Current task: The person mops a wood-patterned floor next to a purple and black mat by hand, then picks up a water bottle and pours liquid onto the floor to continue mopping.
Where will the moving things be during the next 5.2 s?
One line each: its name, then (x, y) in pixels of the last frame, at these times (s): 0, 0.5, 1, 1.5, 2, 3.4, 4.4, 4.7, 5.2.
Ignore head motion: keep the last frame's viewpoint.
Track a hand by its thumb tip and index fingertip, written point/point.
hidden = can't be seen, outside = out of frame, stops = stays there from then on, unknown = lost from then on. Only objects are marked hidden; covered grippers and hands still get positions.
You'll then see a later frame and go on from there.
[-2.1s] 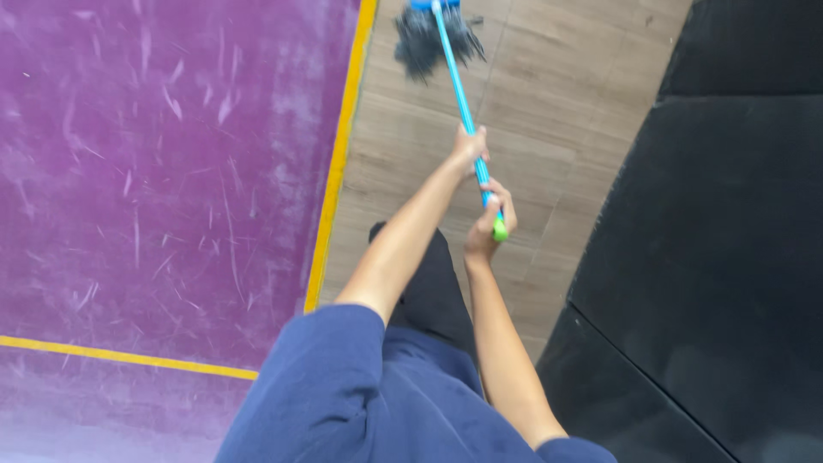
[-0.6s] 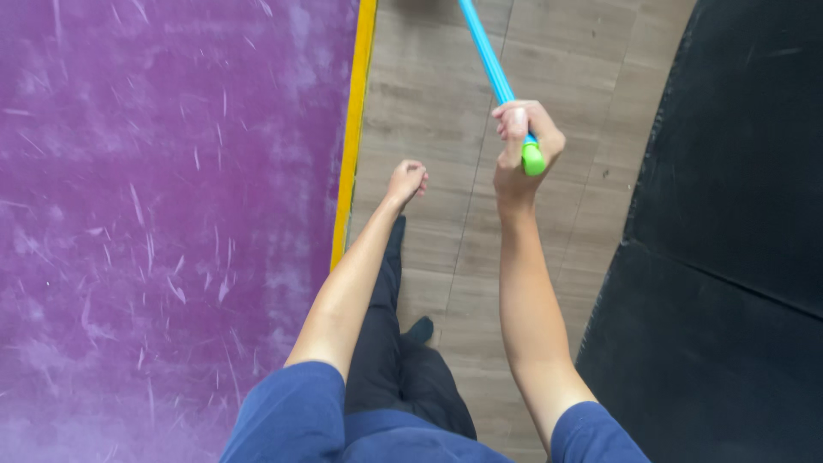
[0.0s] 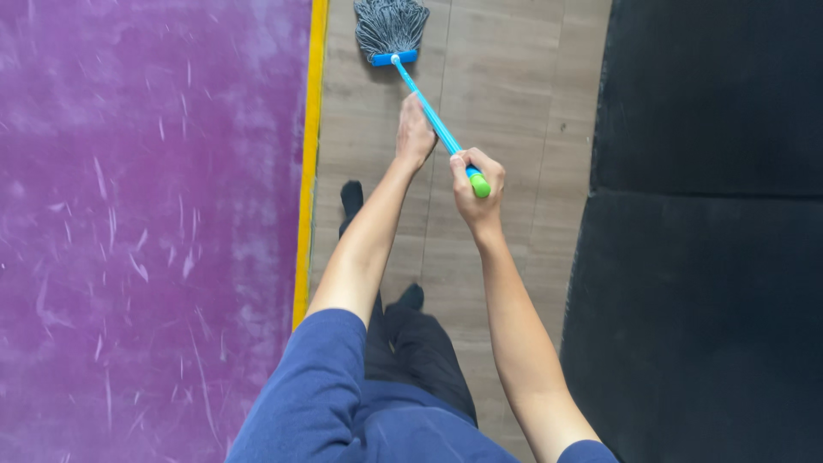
string mop with blue handle: (419, 98) (436, 226) (405, 338) (410, 387) (541, 412) (512, 237) (603, 448) (615, 448) (597, 351)
left hand: (435, 123)/(420, 101) (467, 230)/(462, 226) (440, 323)/(440, 316) (436, 360)/(431, 351) (557, 387)/(548, 383) (501, 266)/(510, 234) (589, 408)/(576, 406) (597, 407)/(591, 406) (571, 348)/(577, 324)
right hand: (457, 156)/(459, 169) (499, 307)/(490, 317) (500, 446)/(503, 462) outside outside (537, 330)/(541, 336) outside outside outside

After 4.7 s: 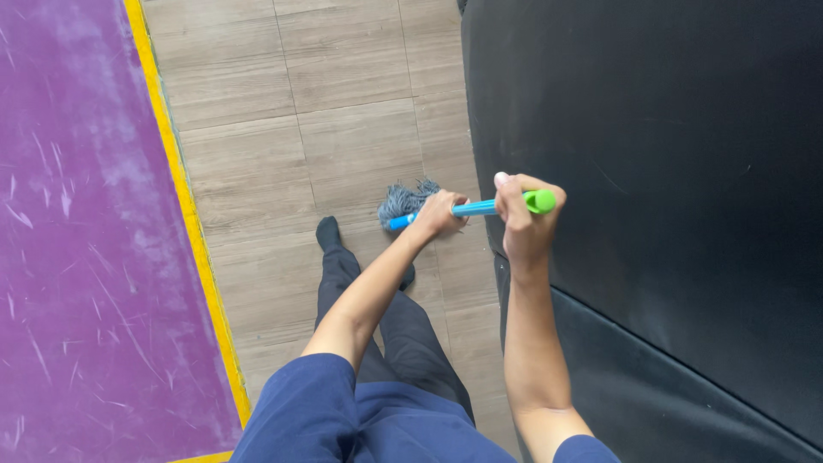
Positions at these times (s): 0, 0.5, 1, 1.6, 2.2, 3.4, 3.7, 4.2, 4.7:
string mop with blue handle: (447, 212) (431, 129) (418, 149) (373, 304) (443, 236) (486, 188) (489, 269) (387, 311) (403, 300)
left hand: (468, 207)/(464, 210) (445, 167)/(441, 136) (424, 196)/(433, 165) (419, 290)/(416, 287) (466, 242)/(474, 233) (495, 214)/(498, 199) (516, 272)/(504, 268) (425, 293)/(416, 294) (432, 284)/(431, 277)
right hand: (501, 177)/(505, 214) (458, 214)/(466, 230) (419, 266)/(433, 278) (419, 373)/(421, 396) (485, 334)/(479, 351) (538, 280)/(541, 299) (547, 351)/(547, 375) (495, 377)/(508, 394) (542, 360)/(547, 376)

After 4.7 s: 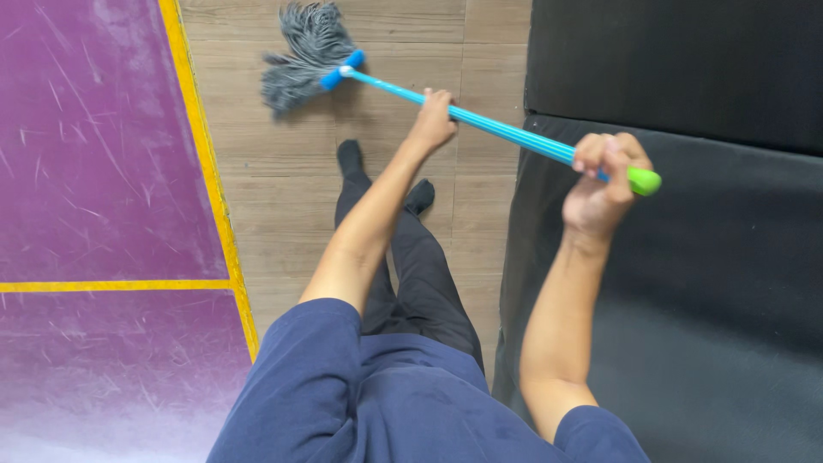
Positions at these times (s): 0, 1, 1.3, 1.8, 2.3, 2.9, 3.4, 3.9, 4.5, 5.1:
string mop with blue handle: (423, 100) (262, 111) (222, 107) (397, 130) (315, 109) outside outside (249, 33) (277, 200) (335, 212)
left hand: (452, 117)/(453, 106) (330, 121)/(329, 118) (290, 121)/(276, 109) (448, 137)/(442, 138) (373, 113)/(370, 118) outside outside (321, 97)/(308, 44) (338, 194)/(337, 185) (408, 194)/(405, 199)
right hand: (611, 146)/(608, 172) (372, 201)/(386, 211) (298, 206)/(308, 220) (469, 246)/(471, 270) (392, 201)/(397, 219) outside/(177, 2) outside (287, 158)/(301, 170) (397, 261)/(405, 275) (411, 303)/(421, 330)

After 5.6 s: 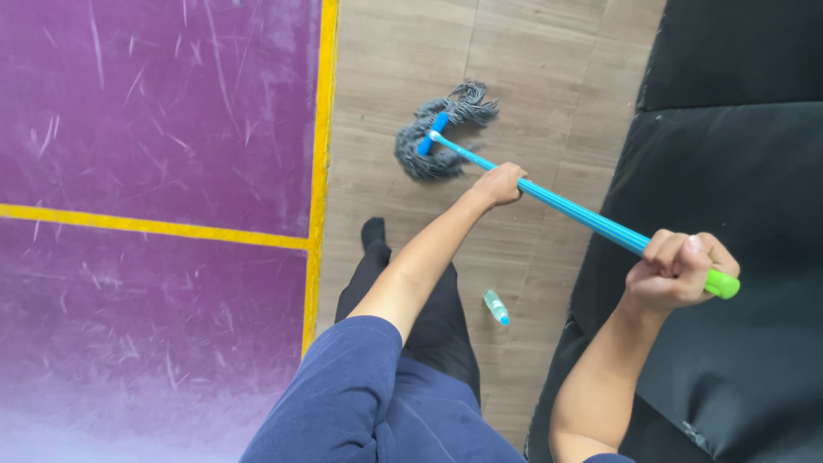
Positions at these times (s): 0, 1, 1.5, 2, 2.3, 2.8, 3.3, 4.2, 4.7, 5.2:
string mop with blue handle: (495, 170) (519, 238) (527, 254) (403, 273) (417, 284) (597, 319) (564, 305) (547, 276) (605, 307) (618, 234)
left hand: (522, 183)/(519, 184) (544, 238)/(533, 239) (548, 260)/(545, 259) (417, 275)/(416, 260) (436, 276)/(427, 264) (612, 308)/(598, 304) (567, 303)/(572, 294) (537, 258)/(543, 251) (579, 283)/(586, 282) (589, 230)/(597, 229)
right hand: (691, 241)/(686, 271) (668, 356)/(670, 365) (703, 374)/(708, 378) (528, 368)/(526, 375) (536, 384)/(534, 388) (720, 458)/outside (719, 439)/(709, 446) (649, 388)/(650, 394) (687, 414)/(678, 423) (657, 344)/(656, 354)

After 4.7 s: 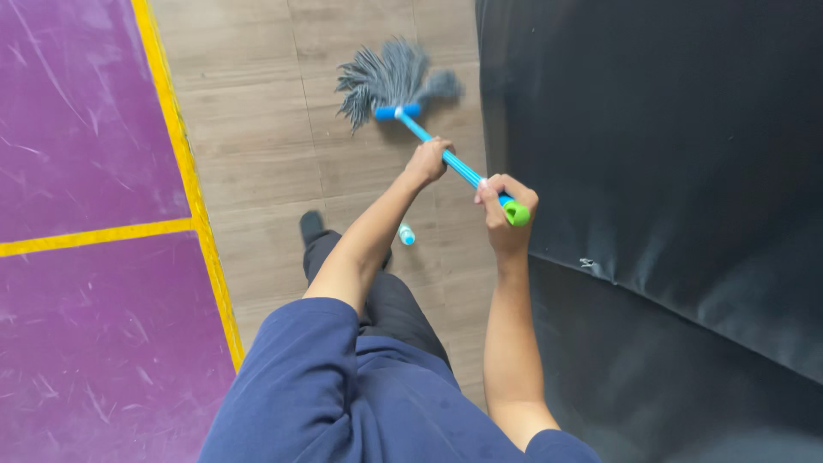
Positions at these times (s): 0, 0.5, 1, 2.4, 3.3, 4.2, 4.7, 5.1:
string mop with blue handle: (431, 143) (415, 62) outside (442, 76) outside (486, 152) (462, 172) (456, 97)
left hand: (444, 159)/(450, 155) (429, 97)/(434, 92) (413, 35)/outside (441, 82)/(452, 101) (430, 44)/(423, 23) (480, 182)/(490, 165) (461, 185)/(474, 173) (453, 115)/(461, 107)
right hand: (483, 180)/(483, 197) (446, 129)/(450, 141) outside (449, 105)/(452, 119) (443, 46)/(454, 52) (490, 227)/(502, 249) (489, 193)/(492, 218) (459, 131)/(466, 146)

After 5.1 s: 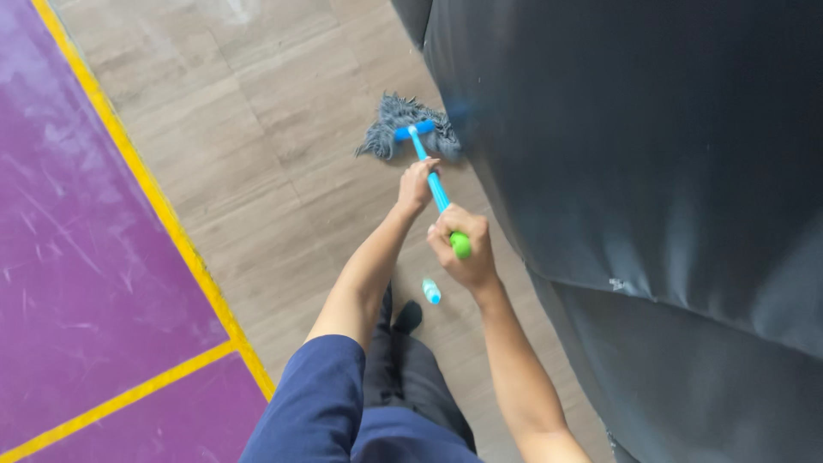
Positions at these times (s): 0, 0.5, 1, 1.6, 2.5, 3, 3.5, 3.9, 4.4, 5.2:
string mop with blue handle: (427, 167) (385, 52) (404, 122) (479, 241) (288, 380) (269, 408) (199, 370) (154, 297) (49, 196) (79, 254)
left hand: (434, 170)/(439, 161) (383, 145)/(369, 111) (427, 156)/(425, 137) (504, 244)/(505, 234) (336, 348)/(333, 338) (308, 357)/(304, 365) (244, 321)/(226, 305) (227, 262)/(219, 249) (207, 227)/(176, 202) (223, 270)/(200, 254)
right hand: (434, 222)/(446, 234) (394, 133)/(404, 134) (427, 208)/(449, 219) (505, 296)/(522, 315) (346, 436)/(365, 443) outside (170, 432)/(186, 433) (136, 374)/(152, 381) (128, 262)/(139, 264) (148, 302)/(159, 301)

